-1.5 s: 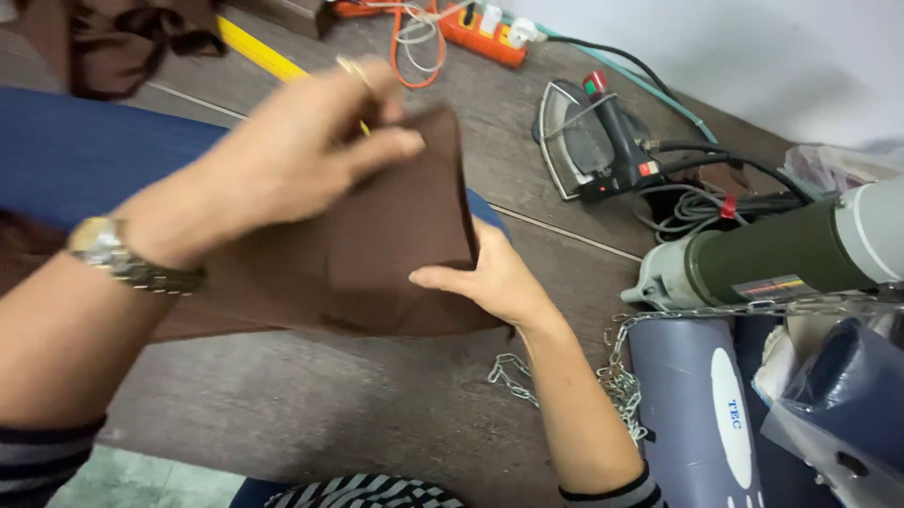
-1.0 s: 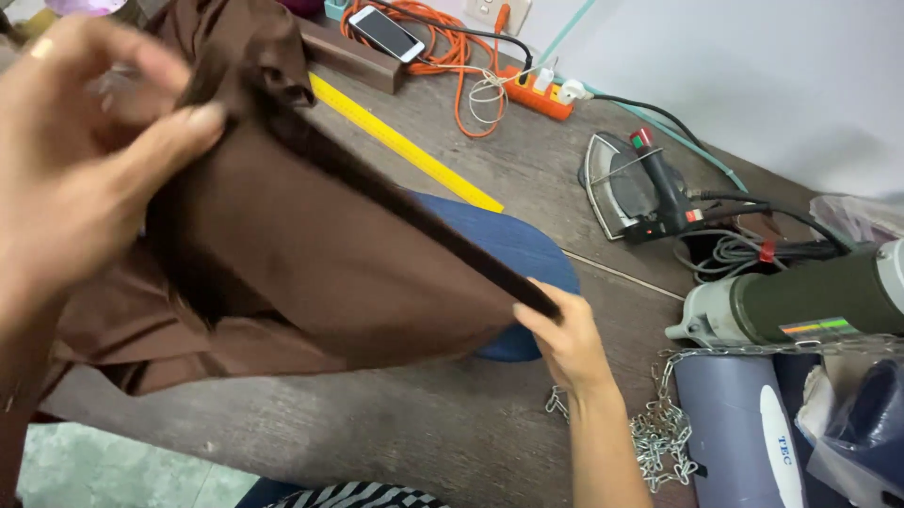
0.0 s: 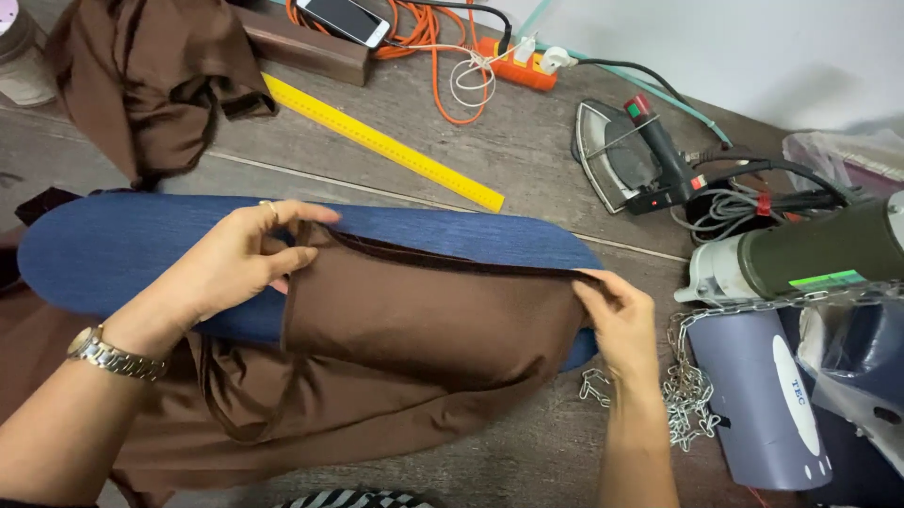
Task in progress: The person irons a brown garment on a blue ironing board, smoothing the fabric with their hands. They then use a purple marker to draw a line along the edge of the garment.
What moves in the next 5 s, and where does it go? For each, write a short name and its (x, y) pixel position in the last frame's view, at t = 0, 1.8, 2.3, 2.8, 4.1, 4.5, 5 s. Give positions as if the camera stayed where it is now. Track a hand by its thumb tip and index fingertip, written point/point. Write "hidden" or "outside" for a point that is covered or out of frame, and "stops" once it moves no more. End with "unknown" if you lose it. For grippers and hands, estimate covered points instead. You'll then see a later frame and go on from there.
brown garment: (346, 353) (248, 433) (308, 325) (262, 345) stops
purple tailor's chalk: outside outside outside outside (8, 52) outside (414, 182)
right hand: (577, 285)/(578, 270) (757, 340)/(743, 336) (585, 266)/(590, 273) (546, 231)/(561, 197) outside/(3, 37) outside (405, 190)/(407, 183)

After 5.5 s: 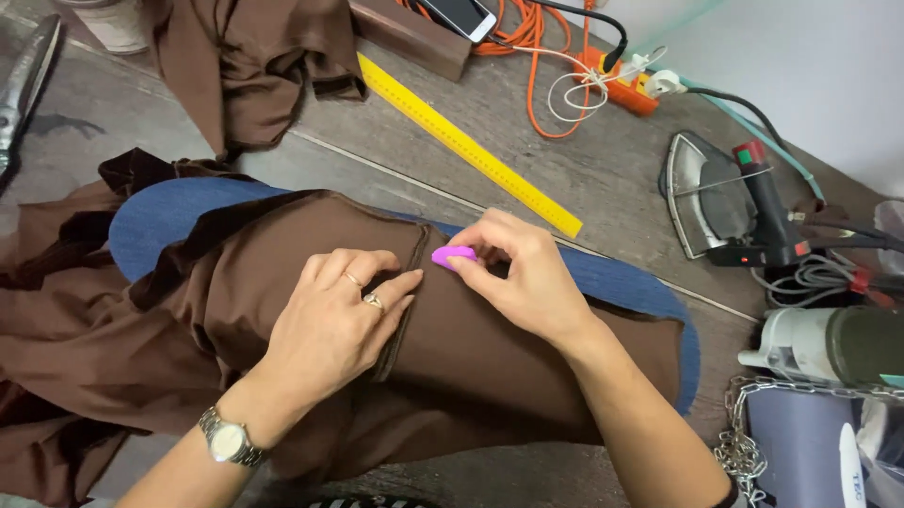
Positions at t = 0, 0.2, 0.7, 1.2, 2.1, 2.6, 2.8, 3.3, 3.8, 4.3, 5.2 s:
purple tailor's chalk: (453, 257) (448, 261) (451, 264) (492, 269) (557, 274) (516, 287) (515, 286) (558, 293) (541, 299) (653, 308) (616, 313)
left hand: (409, 299)/(418, 274) (404, 296)/(415, 273) (402, 296)/(414, 273) (402, 292)/(413, 271) (398, 291)/(409, 271) (397, 291)/(411, 274) (398, 292)/(411, 274) (395, 292)/(408, 274) (393, 292)/(408, 274) (484, 340)/(498, 315) (505, 334)/(513, 306)
right hand: (442, 261)/(444, 260) (441, 263)/(440, 263) (447, 265)/(455, 271) (485, 270)/(478, 270) (548, 276)/(538, 275) (504, 288)/(504, 290) (507, 289)/(505, 293) (546, 293)/(540, 294) (532, 299)/(530, 301) (634, 306)/(629, 305) (600, 312)/(597, 314)

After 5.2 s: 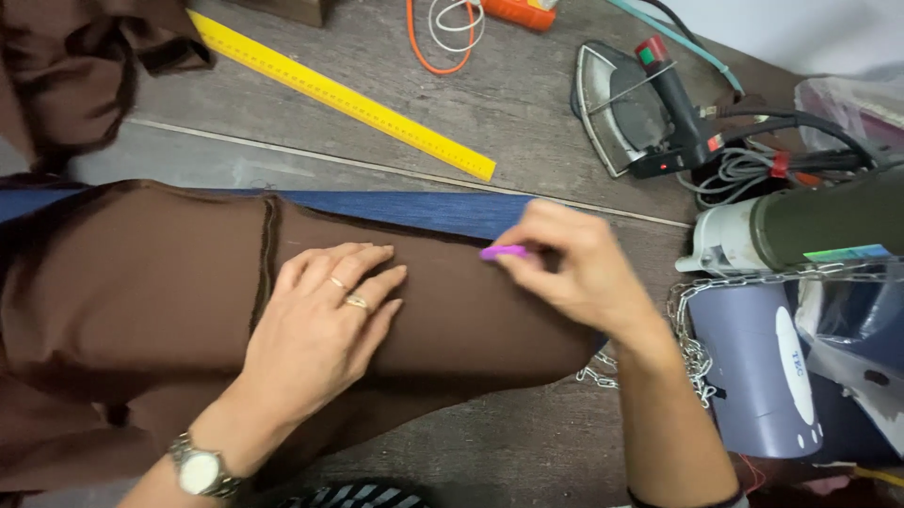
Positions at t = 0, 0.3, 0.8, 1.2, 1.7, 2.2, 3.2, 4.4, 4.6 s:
purple tailor's chalk: (503, 253) (535, 249) (487, 259) (563, 246) (513, 263) (570, 259) (585, 262) (599, 264) (583, 270)
left hand: (397, 300)/(400, 268) (430, 304)/(430, 268) (444, 299)/(451, 274) (442, 300)/(448, 274) (473, 304)/(479, 277) (469, 303)/(477, 280) (498, 304)/(504, 279) (535, 319)/(538, 289) (546, 321)/(550, 286)
right hand: (495, 255)/(493, 257) (530, 250)/(520, 250) (481, 262)/(481, 264) (555, 249)/(544, 249) (509, 265)/(503, 263) (563, 264)/(557, 260) (577, 266)/(571, 263) (595, 267)/(590, 264) (578, 272)/(574, 269)

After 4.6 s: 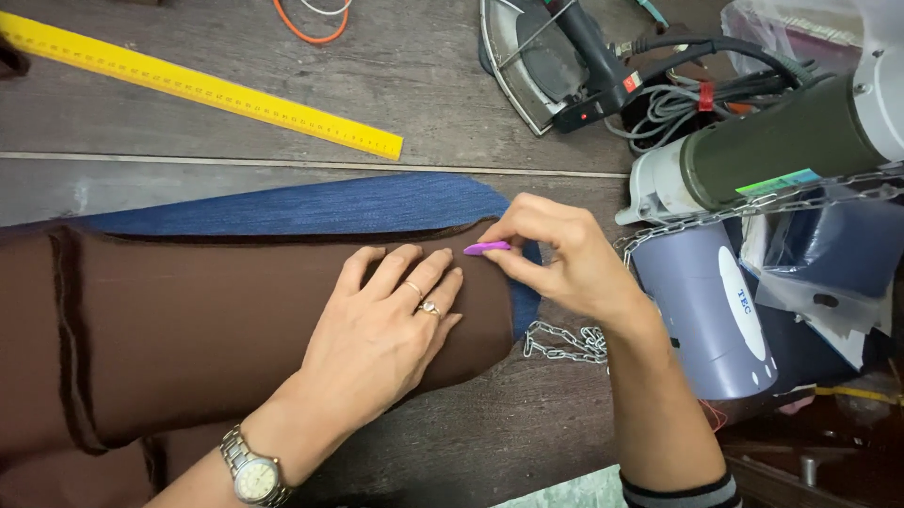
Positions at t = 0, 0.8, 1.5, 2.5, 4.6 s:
brown garment: (177, 353) (177, 353) (177, 353) (177, 353) (194, 437)
purple tailor's chalk: (487, 248) (509, 247) (515, 251) (488, 268) hidden
left hand: (458, 310)/(457, 271) (455, 310)/(460, 270) (459, 316)/(463, 269) outside outside
right hand: (482, 251)/(477, 249) (505, 252)/(500, 249) (510, 255)/(504, 254) (476, 276)/(485, 268) (710, 209)/(729, 207)

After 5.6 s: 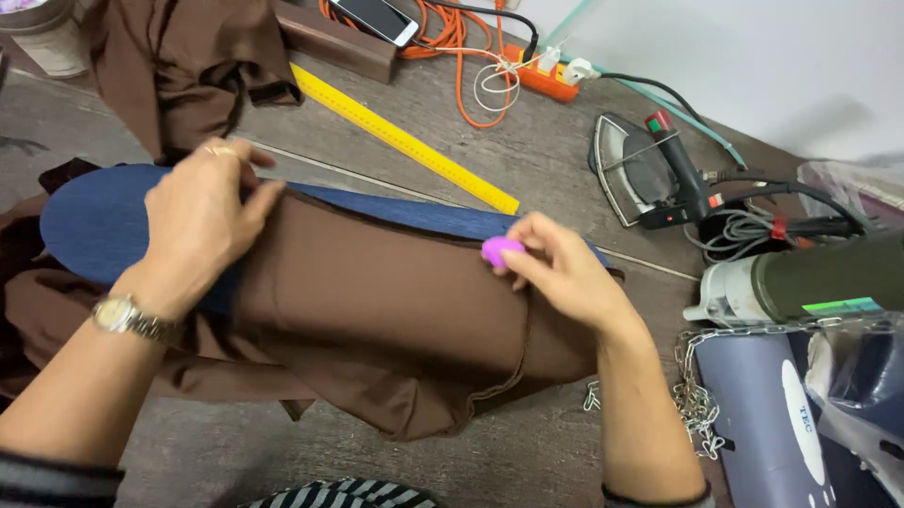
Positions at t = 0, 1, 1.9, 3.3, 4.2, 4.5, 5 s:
purple tailor's chalk: (501, 251) (419, 247) (471, 245) (478, 260) (519, 255) (502, 265) (514, 267)
left hand: (278, 187)/(266, 170) (312, 233)/(329, 213) (317, 245)/(327, 211) stops
right hand: (499, 252)/(508, 256) (413, 252)/(419, 252) (472, 251)/(468, 251) (472, 261)/(478, 266) (510, 260)/(519, 257) (492, 267)/(496, 270) (506, 268)/(511, 275)

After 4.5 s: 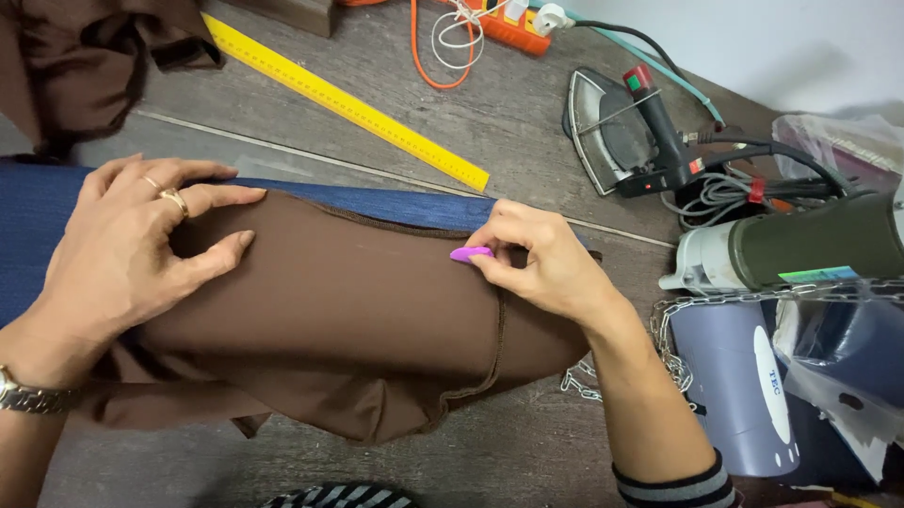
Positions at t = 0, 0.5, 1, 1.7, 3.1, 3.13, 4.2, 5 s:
purple tailor's chalk: (472, 254) (486, 255) (491, 256) (513, 259) (354, 219) (346, 212) (224, 217) (238, 217)
left hand: (244, 241)/(255, 197) (246, 240)/(257, 197) (247, 237)/(258, 195) (249, 238)/(259, 193) (173, 204)/(223, 183) (172, 203)/(223, 184) (185, 221)/(222, 188) (187, 221)/(219, 190)
right hand: (461, 257)/(465, 260) (477, 256)/(483, 264) (483, 259)/(486, 260) (508, 260)/(516, 267) (344, 226)/(353, 232) (336, 221)/(344, 225) (241, 222)/(235, 225) (238, 221)/(236, 224)

